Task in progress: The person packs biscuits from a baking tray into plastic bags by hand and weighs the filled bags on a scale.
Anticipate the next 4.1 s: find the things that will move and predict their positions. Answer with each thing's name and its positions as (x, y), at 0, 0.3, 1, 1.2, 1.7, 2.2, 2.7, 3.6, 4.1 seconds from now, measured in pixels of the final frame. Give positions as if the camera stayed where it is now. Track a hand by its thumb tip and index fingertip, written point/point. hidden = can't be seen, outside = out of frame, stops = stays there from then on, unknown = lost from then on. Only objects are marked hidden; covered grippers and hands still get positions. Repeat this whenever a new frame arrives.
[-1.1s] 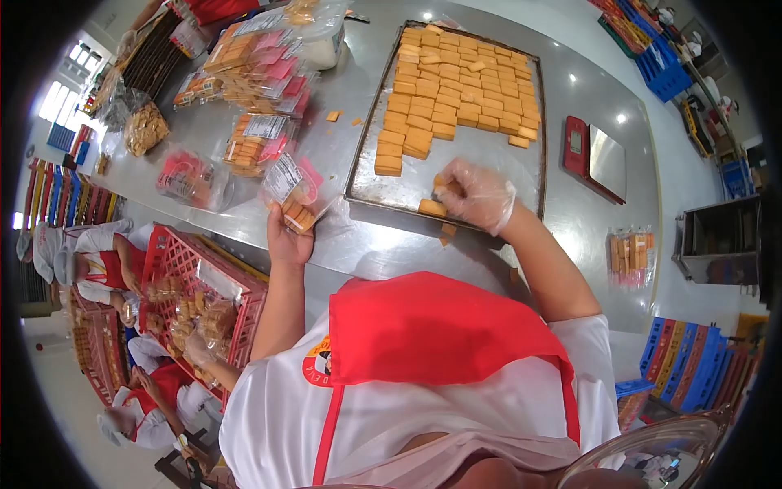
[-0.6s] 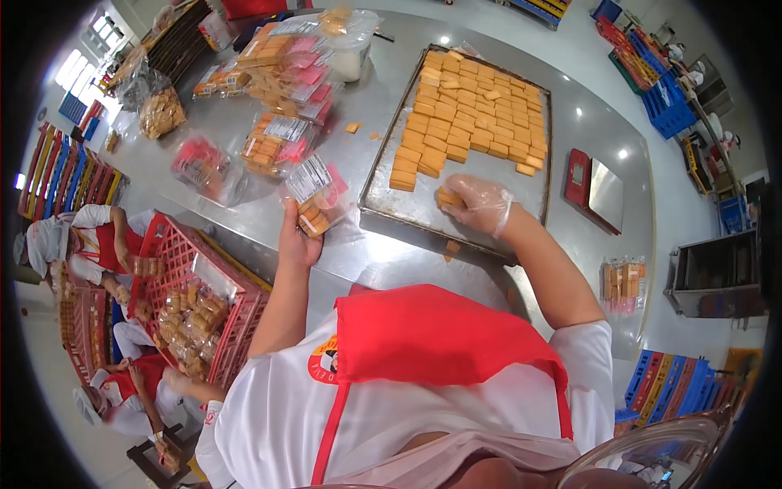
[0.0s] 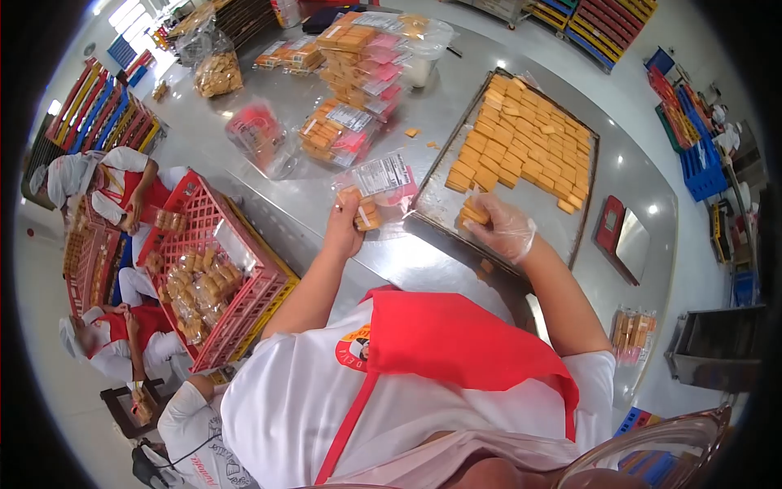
clear labeled plastic bag of biscuits: (376, 191) (376, 192) (380, 198) (395, 197) (451, 193) (466, 217) (473, 233) (488, 272) (486, 282)
small stack of biscuits: (473, 213) (476, 222) (524, 197) (523, 209) (526, 206) (515, 240) (517, 242) (506, 265) (499, 287)
left hand: (350, 196)/(359, 188) (350, 197)/(363, 187) (349, 195)/(364, 186) (363, 197)/(375, 186) (426, 198)/(421, 178) (426, 208)/(430, 195) (421, 237)/(433, 215) (449, 271)/(461, 249) (461, 290)/(476, 265)
right hand: (471, 224)/(473, 204) (476, 235)/(478, 215) (517, 206)/(535, 189) (516, 217)/(532, 201) (518, 221)/(536, 196) (514, 257)/(512, 228) (516, 263)/(514, 232) (529, 281)/(511, 257) (517, 299)/(495, 277)

